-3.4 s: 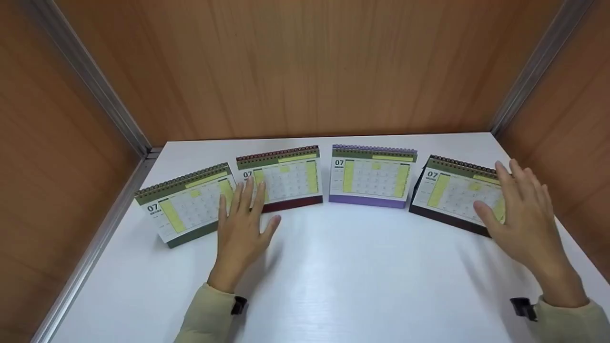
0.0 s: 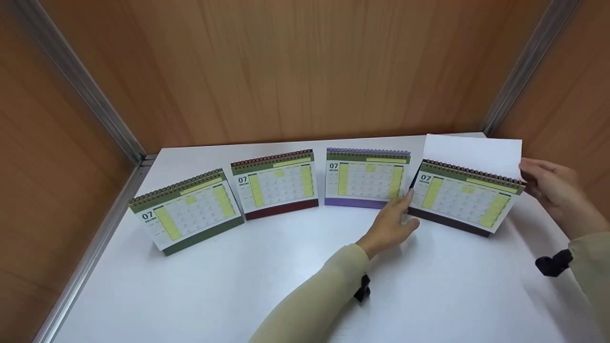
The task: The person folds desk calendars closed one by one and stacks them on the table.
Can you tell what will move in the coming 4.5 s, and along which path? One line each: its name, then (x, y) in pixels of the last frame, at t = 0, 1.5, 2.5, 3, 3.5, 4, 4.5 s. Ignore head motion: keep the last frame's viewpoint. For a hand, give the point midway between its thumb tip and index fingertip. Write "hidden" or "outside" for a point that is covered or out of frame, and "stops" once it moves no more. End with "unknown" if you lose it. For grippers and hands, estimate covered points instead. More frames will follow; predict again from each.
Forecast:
right hand: (511, 161) (536, 154) (539, 166) (535, 177) (527, 190) (520, 200) (511, 205)

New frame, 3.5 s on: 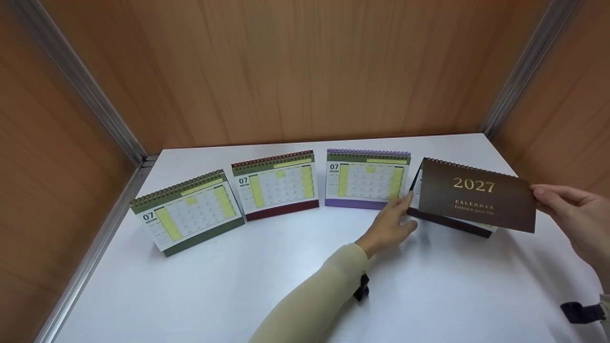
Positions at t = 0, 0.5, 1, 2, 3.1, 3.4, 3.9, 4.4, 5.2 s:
dark brown desk calendar: (471, 197) (467, 198) (465, 197) (464, 197) (465, 199) (467, 201) (466, 203) (455, 203) (400, 214)
left hand: (411, 206) (408, 206) (409, 206) (409, 197) (412, 197) (412, 199) (409, 197) (395, 195) (347, 204)
right hand: (528, 191) (521, 200) (512, 206) (518, 190) (509, 189) (513, 188) (516, 185) (505, 184) (440, 181)

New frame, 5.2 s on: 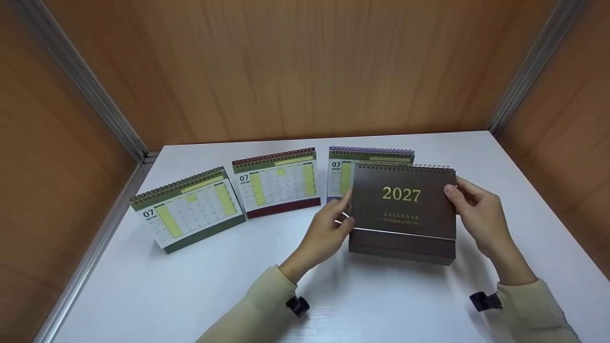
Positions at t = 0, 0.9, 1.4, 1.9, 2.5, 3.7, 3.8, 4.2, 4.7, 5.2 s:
dark brown desk calendar: (402, 213) (366, 225) (353, 233) (350, 237) (348, 241) (345, 244) stops
left hand: (349, 202) (314, 215) (305, 219) (303, 222) (303, 225) (300, 227) (299, 227) (301, 228) (295, 219) (311, 208)
right hand: (444, 180) (395, 190) (382, 200) (375, 205) (373, 212) (367, 217) (370, 216) (372, 215) (375, 211) (361, 207)

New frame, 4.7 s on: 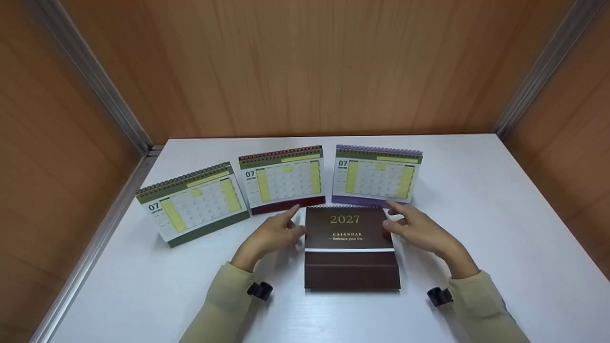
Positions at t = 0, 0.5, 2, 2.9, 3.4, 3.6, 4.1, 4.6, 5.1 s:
left hand: (300, 217) (317, 206) unknown
right hand: (381, 212) (367, 206) unknown

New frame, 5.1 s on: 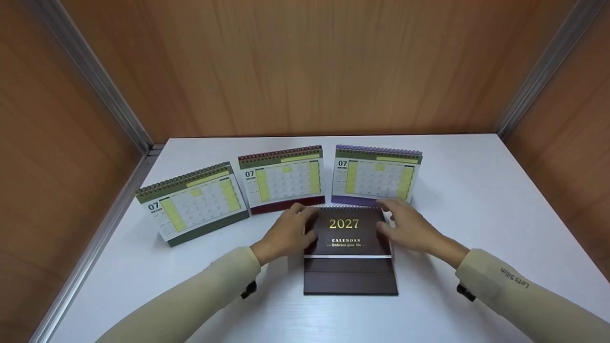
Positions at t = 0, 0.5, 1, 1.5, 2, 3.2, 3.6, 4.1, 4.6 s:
dark brown desk calendar: (349, 250) (348, 249) (348, 249) (348, 250) (351, 252) (367, 254) (367, 254) (374, 254) (396, 253)
left hand: (313, 222) (302, 227) (302, 233) (301, 237) (303, 238) (319, 241) (320, 240) (326, 239) (346, 239)
right hand: (372, 213) (383, 225) (383, 228) (380, 232) (384, 235) (400, 238) (400, 238) (407, 236) (428, 235)

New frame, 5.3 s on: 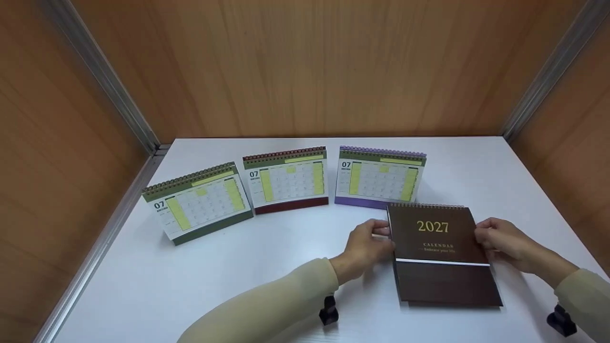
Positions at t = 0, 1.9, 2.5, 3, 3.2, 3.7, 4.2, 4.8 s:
dark brown desk calendar: (439, 252) (477, 234) stops
left hand: (389, 237) (435, 223) (439, 224) (431, 226) (414, 222) (370, 189) (342, 173) (336, 181)

